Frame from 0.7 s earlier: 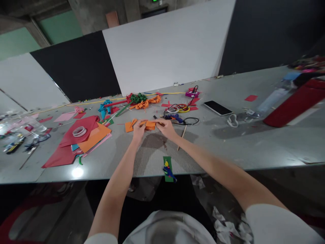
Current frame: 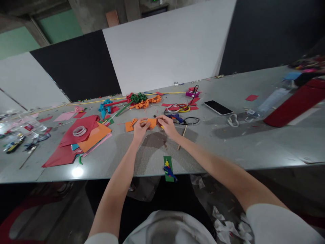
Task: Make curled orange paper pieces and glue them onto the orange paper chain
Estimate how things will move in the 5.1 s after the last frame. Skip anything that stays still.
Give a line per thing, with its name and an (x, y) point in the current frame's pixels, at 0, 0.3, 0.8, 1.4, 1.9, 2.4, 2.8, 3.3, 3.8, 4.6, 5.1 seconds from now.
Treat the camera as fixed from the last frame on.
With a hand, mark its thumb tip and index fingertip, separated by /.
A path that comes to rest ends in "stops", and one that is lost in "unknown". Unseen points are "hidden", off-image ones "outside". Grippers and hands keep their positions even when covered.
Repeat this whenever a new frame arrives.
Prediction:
left hand: (151, 122)/(147, 119) (151, 121)/(148, 119) (152, 122)/(149, 120) (150, 122)/(148, 120) (149, 121)/(147, 119) (149, 121)/(148, 120) (149, 122)/(149, 120) (150, 122)/(148, 119) (154, 124)/(152, 128) (151, 122)/(152, 127) (154, 124)/(152, 130)
right hand: (157, 119)/(156, 120) (155, 121)/(155, 122) (156, 121)/(156, 121) (153, 122)/(155, 122) (151, 125)/(152, 126) (151, 126)/(152, 126) (151, 125)/(153, 126) (153, 122)/(155, 127) (155, 119)/(157, 125) (153, 122)/(158, 129) (155, 119)/(161, 127)

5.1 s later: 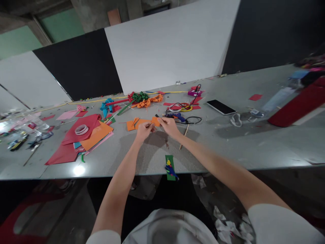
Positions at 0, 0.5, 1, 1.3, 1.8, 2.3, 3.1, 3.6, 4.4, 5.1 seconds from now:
right hand: (157, 118)/(163, 126) (157, 119)/(158, 123) (157, 119)/(159, 124) (157, 120)/(160, 125) (155, 123)/(161, 127) (158, 119)/(164, 125) (154, 123)/(158, 128) (159, 117)/(160, 126) (158, 119)/(155, 114) (158, 118)/(158, 116)

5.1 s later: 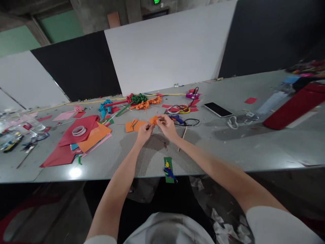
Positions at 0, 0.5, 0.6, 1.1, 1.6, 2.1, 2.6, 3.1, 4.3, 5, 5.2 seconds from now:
left hand: (155, 124)/(151, 130) (154, 124)/(151, 128) (150, 121)/(150, 124) (151, 121)/(148, 121) (148, 127)/(145, 121) (150, 131)/(148, 123) (150, 130)/(151, 120) (151, 127)/(153, 123) (145, 120)/(147, 121) stops
right hand: (157, 120)/(157, 118) (156, 121)/(157, 122) (155, 122)/(155, 123) (154, 124)/(153, 128) (154, 124)/(153, 122) (155, 123)/(154, 120) (155, 122)/(155, 119) (156, 121)/(155, 119) (157, 124)/(151, 123) (153, 129)/(149, 127) (152, 130)/(149, 128)

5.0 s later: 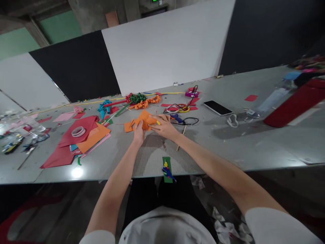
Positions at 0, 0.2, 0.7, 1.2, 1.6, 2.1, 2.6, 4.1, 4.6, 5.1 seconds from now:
orange paper square: (146, 120) (147, 120) (148, 119) (149, 119) (149, 118) (150, 118) (152, 120) stops
left hand: (142, 120)/(143, 118) (143, 119)/(145, 119) (145, 118)/(149, 119) (146, 118)/(150, 119) (147, 118)/(151, 118) (147, 118)/(152, 119) (154, 123)/(155, 123) (150, 121)/(149, 120) (152, 123)/(149, 120) (149, 121)/(148, 122)
right hand: (151, 129)/(148, 127) (150, 129)/(148, 128) (150, 124)/(152, 126) (151, 123)/(154, 126) (152, 122)/(154, 125) (152, 123)/(154, 125) (152, 121)/(154, 125) (152, 122)/(153, 126) stops

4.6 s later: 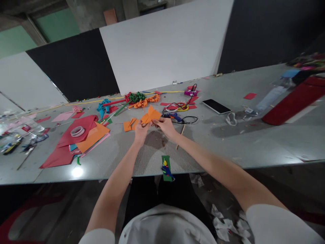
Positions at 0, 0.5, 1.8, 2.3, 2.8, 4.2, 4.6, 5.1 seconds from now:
right hand: (152, 120)/(153, 125) (150, 121)/(152, 126) (151, 120)/(154, 119) (152, 119)/(154, 121) (152, 119)/(154, 122) (153, 118)/(158, 116) (151, 120)/(153, 126) (150, 122)/(151, 129)

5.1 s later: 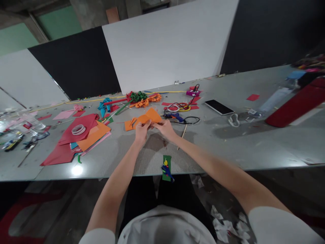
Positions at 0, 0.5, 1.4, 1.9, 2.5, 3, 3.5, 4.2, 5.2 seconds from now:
orange paper square: (150, 117) (145, 119) (144, 118) (144, 118) (148, 119) (155, 126) stops
right hand: (151, 122)/(152, 128) (152, 124)/(149, 121) (150, 128)/(149, 128) (151, 128)/(149, 127) (151, 126)/(150, 124) (157, 117)/(154, 116) (154, 120)/(152, 120) stops

